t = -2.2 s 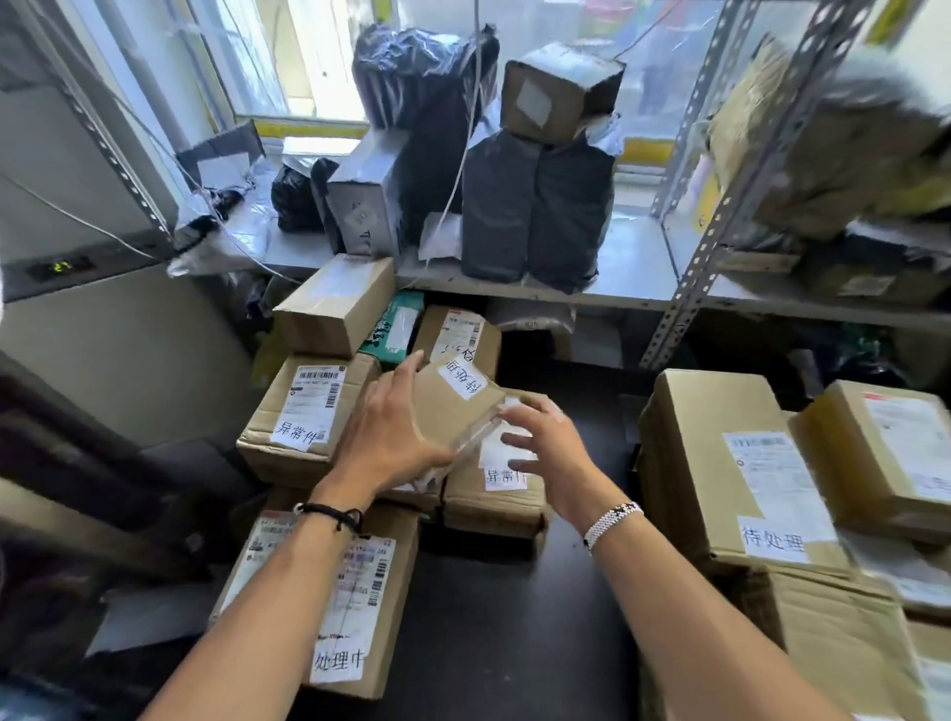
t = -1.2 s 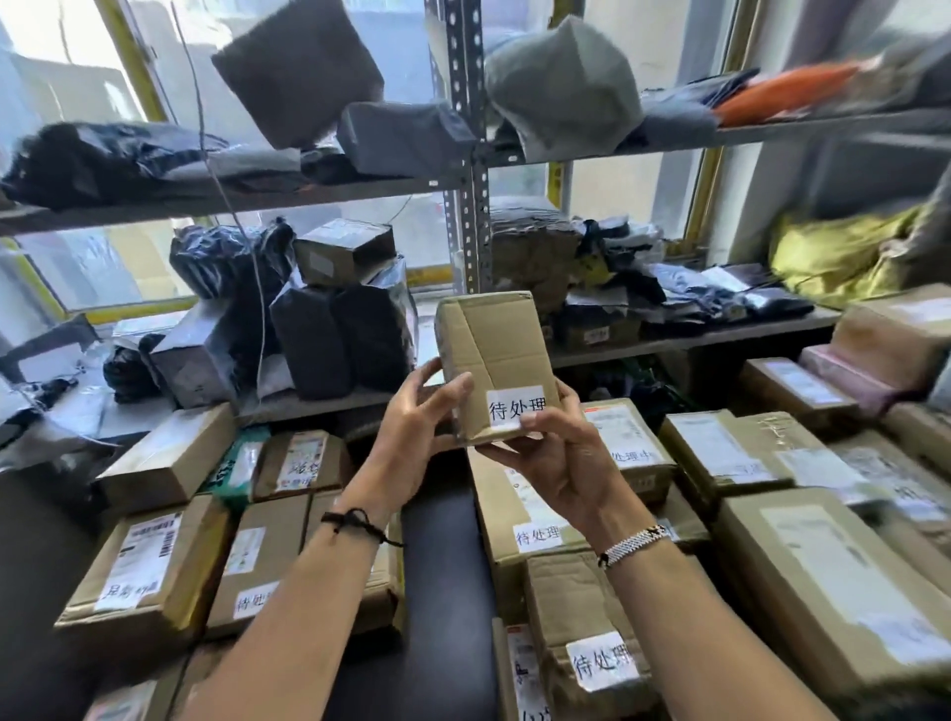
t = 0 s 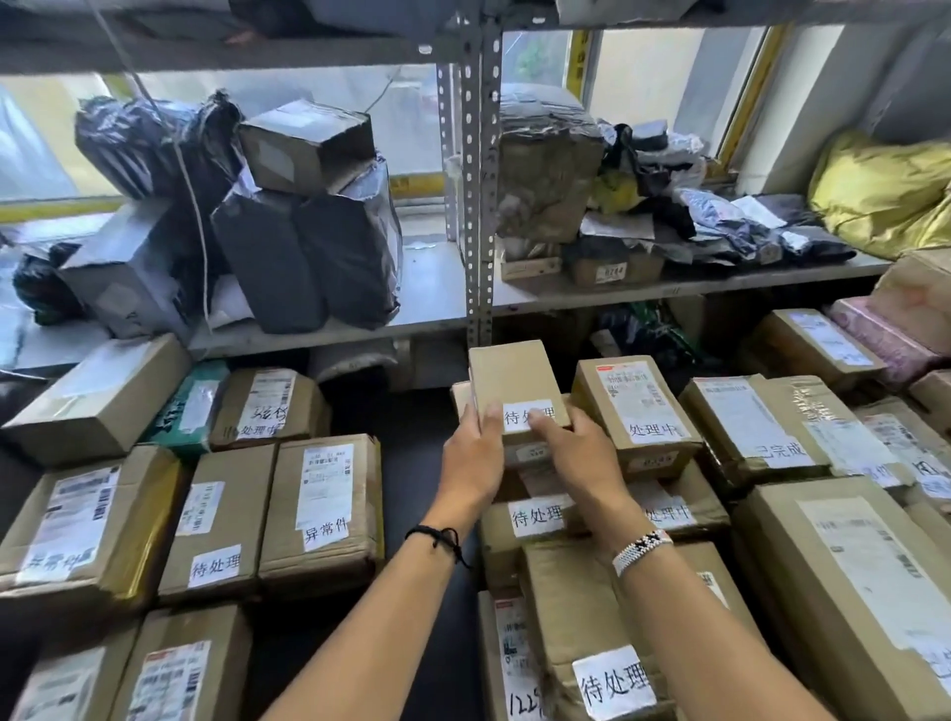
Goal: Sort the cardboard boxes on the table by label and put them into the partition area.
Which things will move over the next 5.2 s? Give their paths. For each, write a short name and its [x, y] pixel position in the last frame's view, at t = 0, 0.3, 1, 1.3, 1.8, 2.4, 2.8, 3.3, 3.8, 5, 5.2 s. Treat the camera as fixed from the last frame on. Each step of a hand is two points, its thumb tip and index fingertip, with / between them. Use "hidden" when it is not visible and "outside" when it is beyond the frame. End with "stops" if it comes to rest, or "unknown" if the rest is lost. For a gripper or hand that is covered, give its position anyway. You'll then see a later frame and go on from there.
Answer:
cardboard box with yellow tape labeled 异常件: [86, 532] [86, 532] [86, 532] [86, 532] [68, 528] [60, 538] [131, 519] [445, 430] [927, 473] outside outside
left hand: [492, 399]/[498, 395] [479, 389]/[498, 389] [238, 421]/[266, 428] [26, 477]/[51, 469] [1, 553]/[37, 554] outside [31, 581]/[43, 569] [368, 501]/[341, 450] [813, 528]/[756, 456] outside outside
right hand: [531, 403]/[530, 407] [519, 387]/[568, 350] [222, 437]/[263, 389] [92, 504]/[137, 466] [67, 547]/[88, 517] [72, 570]/[87, 519] [197, 567]/[231, 477] [544, 525]/[538, 406] outside outside outside

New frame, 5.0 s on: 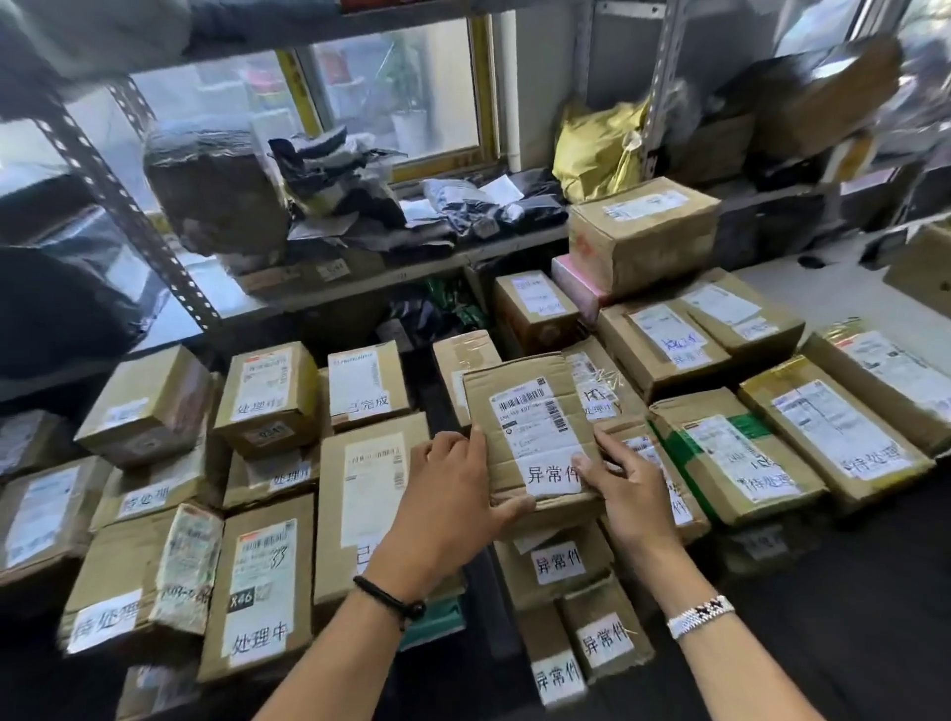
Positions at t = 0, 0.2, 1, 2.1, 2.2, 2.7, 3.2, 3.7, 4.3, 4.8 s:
cardboard box with yellow tape labeled 异常件: [535, 434] [533, 452] [523, 449] stops
left hand: [534, 494]/[485, 425] [536, 508]/[489, 455] [445, 465]/[424, 414] outside outside outside outside outside outside outside
right hand: [571, 457]/[577, 434] [568, 464]/[579, 440] [503, 425]/[539, 386] outside outside outside outside outside outside outside

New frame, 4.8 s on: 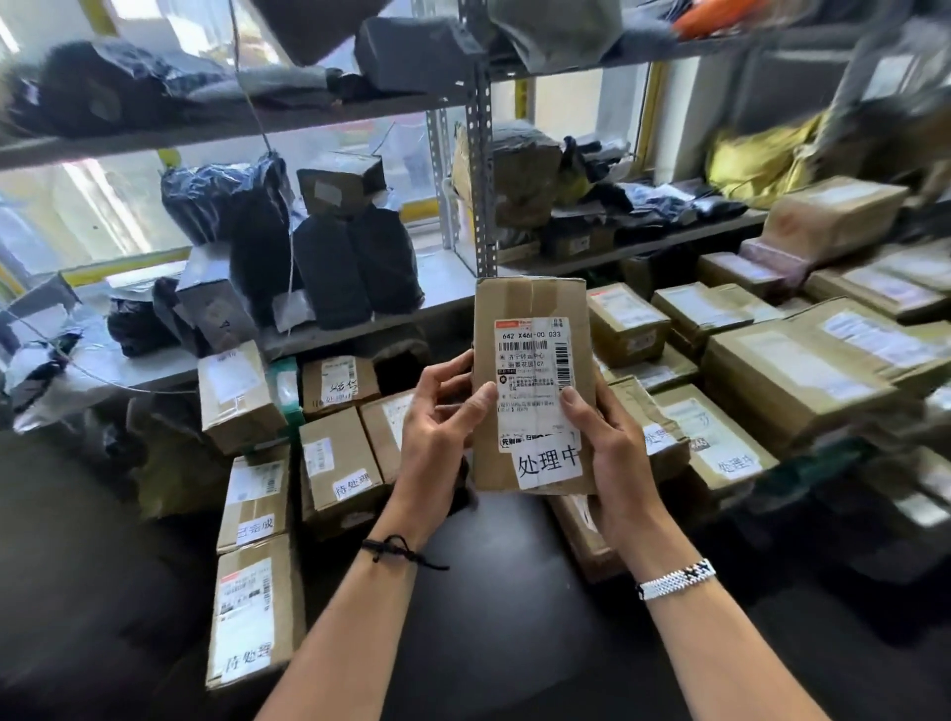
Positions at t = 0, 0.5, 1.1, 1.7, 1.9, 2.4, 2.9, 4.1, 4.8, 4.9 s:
long cardboard box labeled 处理中: [533, 387] [740, 350] [733, 360] [693, 374] [687, 373] [676, 382] stops
worn cardboard box labeled 异常件: [389, 427] [389, 427] [389, 427] [389, 427] [389, 427] [389, 427] [389, 427] [421, 424] [450, 431] [453, 430]
left hand: [491, 384]/[475, 356] [713, 352]/[682, 328] [693, 359]/[683, 355] [667, 390]/[646, 373] [667, 390]/[644, 374] [666, 391]/[645, 372] [664, 393]/[644, 374] [416, 450]/[398, 437] [419, 449]/[403, 445] [419, 451]/[403, 446]
right hand: [560, 392]/[565, 359] [734, 367]/[786, 301] [711, 391]/[738, 308] [683, 388]/[686, 335] [672, 389]/[682, 338] [662, 381]/[684, 335] [660, 385]/[684, 336] [454, 454]/[452, 441] [429, 470]/[458, 415] [436, 479]/[459, 416]

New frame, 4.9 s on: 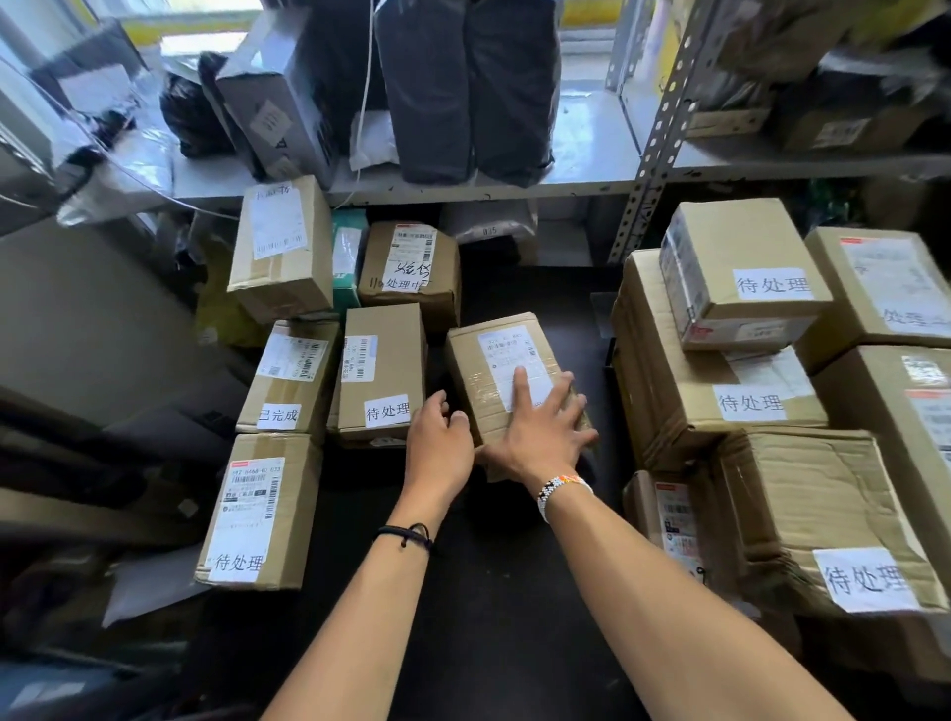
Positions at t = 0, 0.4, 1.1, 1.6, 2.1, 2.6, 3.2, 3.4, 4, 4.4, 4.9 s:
worn cardboard box labeled 异常件: [513, 379] [504, 405] [778, 272] outside outside outside outside outside outside stops
left hand: [456, 408]/[441, 388] [468, 385]/[439, 381] [731, 317]/[656, 274] outside outside outside outside outside outside outside outside
right hand: [468, 446]/[524, 369] [467, 468]/[526, 377] [696, 482]/[879, 253] outside outside outside outside outside outside outside outside

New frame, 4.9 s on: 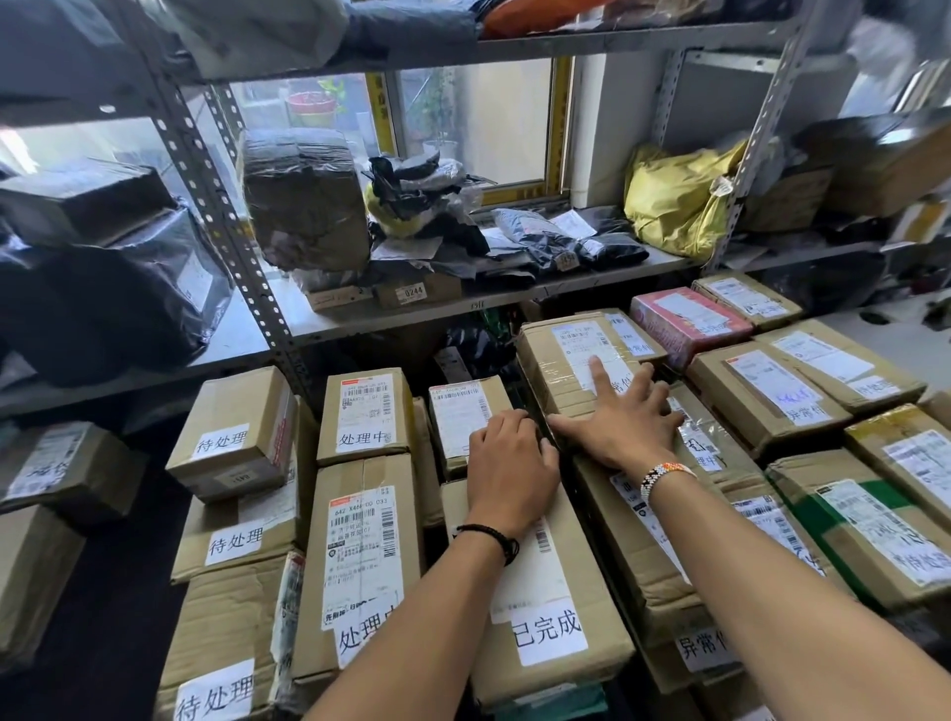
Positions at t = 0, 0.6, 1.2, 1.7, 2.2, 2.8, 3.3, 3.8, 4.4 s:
flat cardboard box labeled 待处理: [33, 572] [33, 572] [33, 572] [70, 577] [89, 538] [236, 506] [274, 549] [294, 543] [273, 565]
left hand: [545, 435]/[536, 422] [383, 397]/[372, 367] [6, 616]/outside outside outside [56, 547]/[128, 536] [108, 572]/[182, 583] [139, 550]/[197, 607] outside/[63, 570]
right hand: [546, 414]/[599, 357] [402, 354]/[416, 316] outside outside outside/[6, 536] [146, 523]/[185, 482] [210, 560]/[244, 493] [240, 527]/[268, 492] outside/[17, 474]

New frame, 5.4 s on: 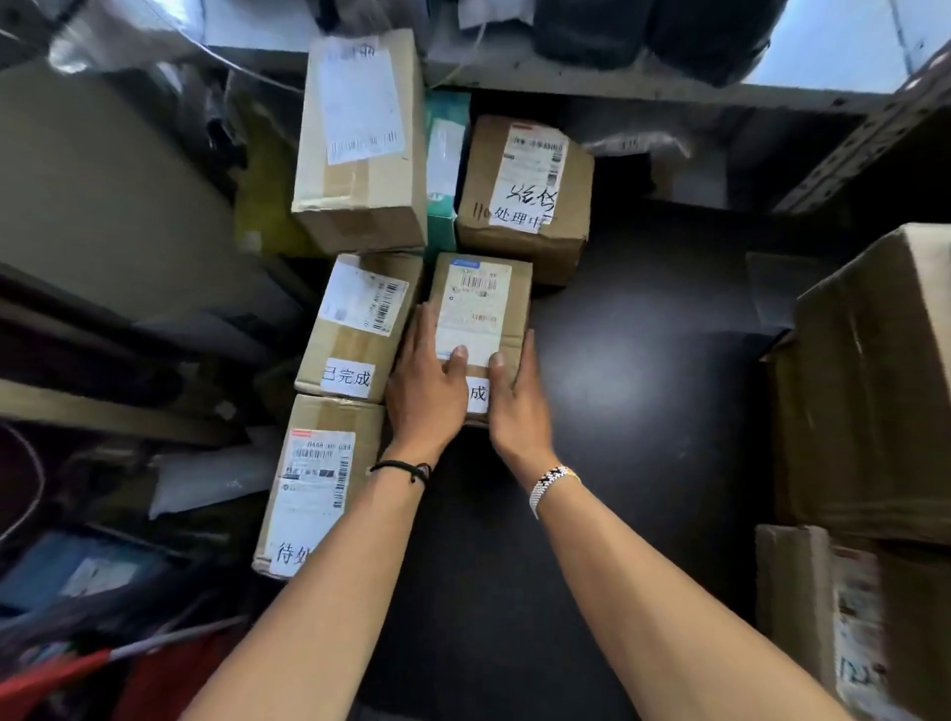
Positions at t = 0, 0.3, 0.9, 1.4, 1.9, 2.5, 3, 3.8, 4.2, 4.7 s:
cardboard box with blue-marked shipping label, labeled 已完成: [480, 330] [483, 335] [482, 333] [554, 351] outside hidden hidden outside outside outside
left hand: [456, 349]/[421, 305] [460, 349]/[418, 309] [461, 347]/[428, 313] [517, 357]/[502, 324] unknown
right hand: [495, 352]/[524, 327] [501, 352]/[530, 327] [496, 354]/[527, 330] [603, 378]/[630, 340] unknown

